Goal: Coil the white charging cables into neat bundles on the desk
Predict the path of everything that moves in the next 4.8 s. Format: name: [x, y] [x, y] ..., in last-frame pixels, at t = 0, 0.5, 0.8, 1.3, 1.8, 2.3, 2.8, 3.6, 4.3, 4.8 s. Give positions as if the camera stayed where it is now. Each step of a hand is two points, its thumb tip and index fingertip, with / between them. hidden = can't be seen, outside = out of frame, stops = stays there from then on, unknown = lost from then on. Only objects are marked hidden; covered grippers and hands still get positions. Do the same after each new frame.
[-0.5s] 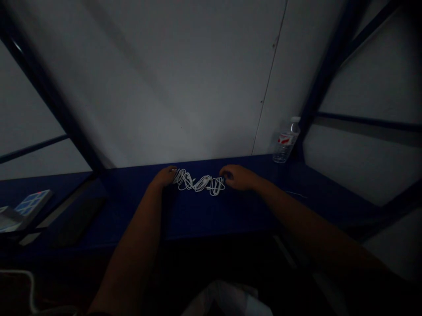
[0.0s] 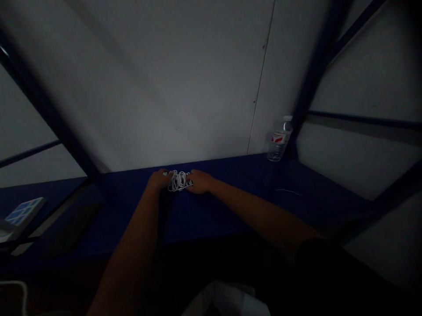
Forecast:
white charging cable: [189, 180] [184, 177] [182, 176] [182, 176] [182, 176] [182, 176] [182, 176] [206, 181] [208, 187] [208, 184]
white charging cable: [183, 180] [177, 177] [174, 175] [175, 174] [175, 175] [174, 175] [174, 175] [179, 175] stops
white charging cable: [177, 181] [169, 176] [165, 173] [165, 172] [165, 173] [165, 173] [164, 172] [166, 177] stops
white charging cable: [171, 181] [160, 179] [153, 178] [153, 178] [152, 178] [152, 178] [152, 178] [156, 178] stops
thin twist tie: [288, 190] [288, 190] [288, 190] [288, 190] [273, 175] [269, 177] [255, 163] [259, 167] stops
right hand: [186, 189]/[186, 183] [191, 184]/[188, 171] [248, 177]/[246, 176] [286, 189]/[285, 184] [273, 177]/[274, 180] [274, 181]/[275, 182] [253, 165]/[256, 163] [213, 176]/[206, 167] [215, 190]/[212, 187] [218, 188]/[214, 186]

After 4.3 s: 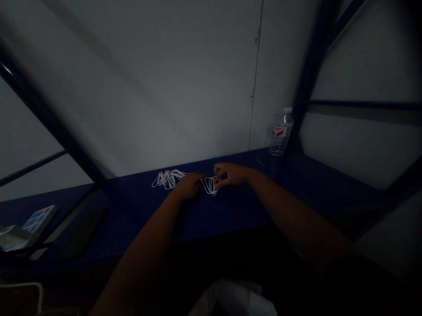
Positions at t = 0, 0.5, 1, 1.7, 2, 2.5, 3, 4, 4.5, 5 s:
white charging cable: [210, 185] [210, 183] [212, 163] [201, 183] [199, 184] [201, 183] [200, 183] [204, 180] [203, 184] [197, 177]
left hand: [200, 184]/[207, 178] [195, 188]/[196, 187] [157, 162]/[156, 164] [188, 167]/[187, 168] [190, 172]/[190, 172] [190, 170]/[189, 172] [193, 170]/[191, 172] [183, 170]/[183, 173] [195, 184]/[186, 185] [191, 171]/[192, 173]
right hand: [218, 188]/[215, 185] [221, 186]/[216, 184] [266, 135]/[266, 136] [218, 160]/[218, 161] [212, 168]/[214, 170] [214, 168]/[215, 169] [216, 164]/[215, 167] [228, 155]/[228, 157] [218, 169]/[217, 168] [214, 171]/[215, 172]

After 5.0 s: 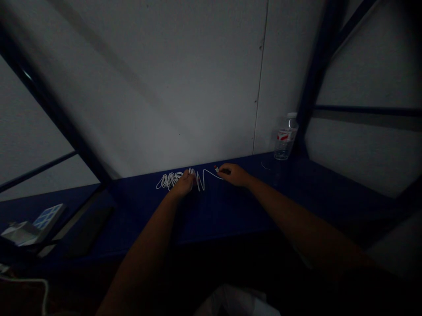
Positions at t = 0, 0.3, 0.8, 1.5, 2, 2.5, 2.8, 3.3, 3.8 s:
white charging cable: [201, 179] [202, 175] [205, 176] [204, 176] [204, 171] [207, 186] [207, 187] [208, 191] [205, 191]
left hand: [195, 173]/[196, 175] [197, 168]/[195, 168] [200, 169]/[202, 171] [192, 165]/[193, 168] [170, 161]/[174, 163] unknown
right hand: [218, 174]/[219, 175] [217, 178]/[218, 175] [216, 169]/[217, 173] [211, 191]/[207, 187] [233, 155]/[234, 158] [219, 162]/[217, 164] [216, 165]/[211, 167] [213, 174]/[213, 176] [210, 176]/[210, 178]

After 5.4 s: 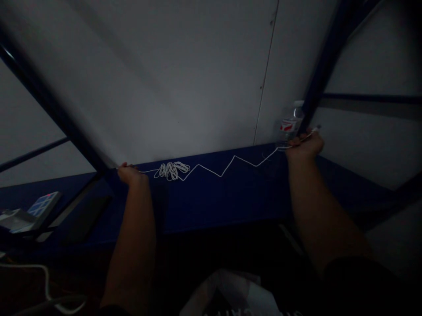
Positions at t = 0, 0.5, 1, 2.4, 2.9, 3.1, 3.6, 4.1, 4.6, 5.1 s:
white charging cable: [214, 172] [219, 179] [218, 179] [214, 173] [214, 166] [213, 164] [199, 164] [200, 163] stops

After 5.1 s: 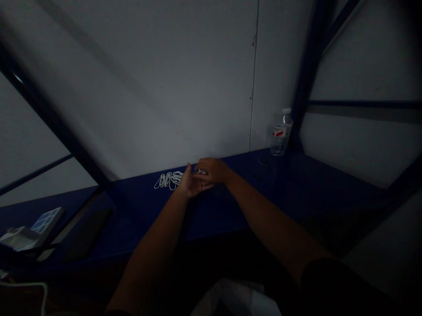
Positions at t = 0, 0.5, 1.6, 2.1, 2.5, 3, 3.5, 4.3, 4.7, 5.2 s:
white charging cable: [201, 173] [207, 175] [208, 166] [209, 167] [209, 168] [210, 170] [215, 170] [215, 175] stops
thin twist tie: [261, 163] [261, 163] [261, 163] [243, 165] [228, 167] [205, 169] [206, 170] [210, 178] [211, 183] [212, 178]
left hand: [189, 163]/[209, 170] [202, 166]/[214, 179] [207, 168]/[207, 176] [209, 169]/[208, 178] [209, 170]/[209, 180] [212, 171]/[212, 181] [212, 172]/[216, 181] [216, 177]/[216, 186] stops
right hand: [196, 176]/[196, 172] [205, 162]/[202, 162] [210, 149]/[211, 155] unknown

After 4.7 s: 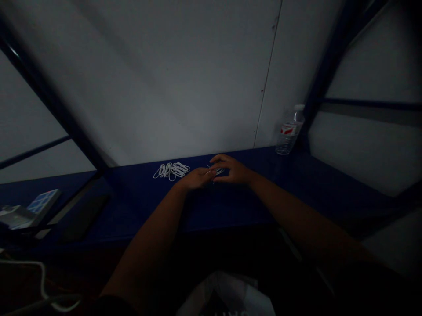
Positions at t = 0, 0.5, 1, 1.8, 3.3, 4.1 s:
white charging cable: [215, 172] [215, 170] [218, 168] [213, 164] [206, 163] [209, 163]
thin twist tie: [212, 176] [214, 171] [213, 169] [212, 166] hidden hidden
left hand: [217, 172]/[214, 182] [216, 171]/[213, 180] [215, 166]/[214, 177] [211, 160]/[212, 173] [204, 157]/[206, 169] [206, 159]/[209, 170]
right hand: [215, 181]/[209, 171] [216, 178]/[211, 170] [214, 176]/[213, 168] [213, 168]/[211, 166] [213, 168]/[209, 160] [213, 168]/[207, 167]

